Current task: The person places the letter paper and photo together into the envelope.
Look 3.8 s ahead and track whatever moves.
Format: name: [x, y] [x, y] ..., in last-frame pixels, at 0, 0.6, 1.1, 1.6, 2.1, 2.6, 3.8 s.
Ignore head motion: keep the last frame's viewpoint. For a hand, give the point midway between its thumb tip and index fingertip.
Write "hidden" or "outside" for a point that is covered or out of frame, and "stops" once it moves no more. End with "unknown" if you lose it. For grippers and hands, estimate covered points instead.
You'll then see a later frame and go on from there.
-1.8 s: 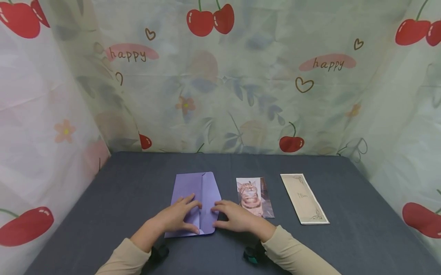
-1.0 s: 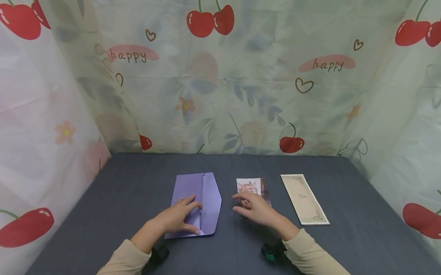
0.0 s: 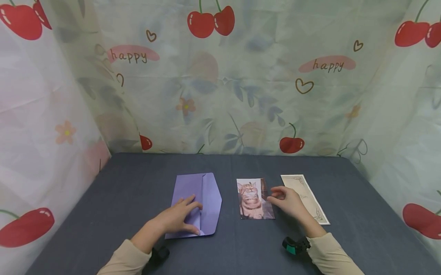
right hand: [268, 192] [268, 198] [267, 200] [267, 201] [267, 200] [266, 195] [266, 189]

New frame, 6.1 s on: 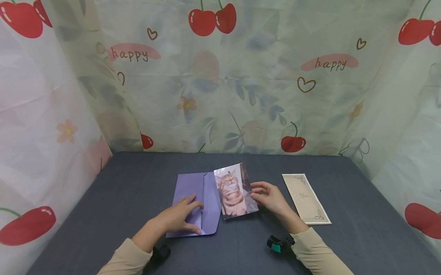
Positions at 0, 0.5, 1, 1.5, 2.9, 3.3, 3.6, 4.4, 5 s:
cat photo: [235, 191] [232, 192] [229, 195] [227, 196] [222, 196] [218, 196] [215, 197] [210, 198] [207, 199]
right hand: [250, 188] [247, 190] [244, 191] [241, 192] [235, 190] [231, 191] [229, 192] [224, 194] [220, 195]

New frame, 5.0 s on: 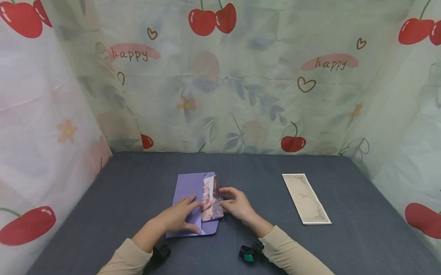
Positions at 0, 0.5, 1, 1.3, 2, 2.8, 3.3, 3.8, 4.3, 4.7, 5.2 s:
right hand: [220, 195] [216, 196] [213, 196] [210, 197] [207, 198] [205, 198] [205, 198] [210, 197] [222, 196] [236, 196] [254, 191]

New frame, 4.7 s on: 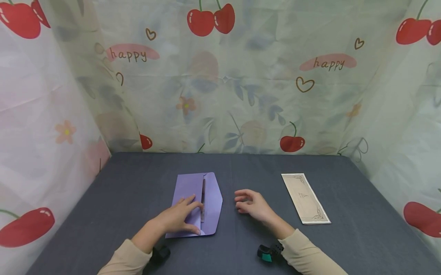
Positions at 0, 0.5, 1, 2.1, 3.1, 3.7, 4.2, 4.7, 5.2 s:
folded cream letter paper: [305, 198] [305, 198] [305, 198] [305, 198] [304, 197] [302, 195] [297, 192] [291, 190] [287, 188]
right hand: [236, 196] [253, 191] [281, 183] [311, 192] [310, 194] [309, 189] [304, 185] [298, 182] [294, 181]

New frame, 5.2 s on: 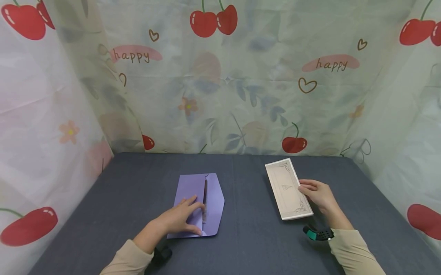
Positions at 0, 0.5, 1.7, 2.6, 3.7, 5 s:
folded cream letter paper: [289, 189] [283, 188] [272, 189] [258, 194] [242, 196] [230, 198]
right hand: [296, 182] [291, 180] [280, 182] [266, 185] [251, 187] [240, 189]

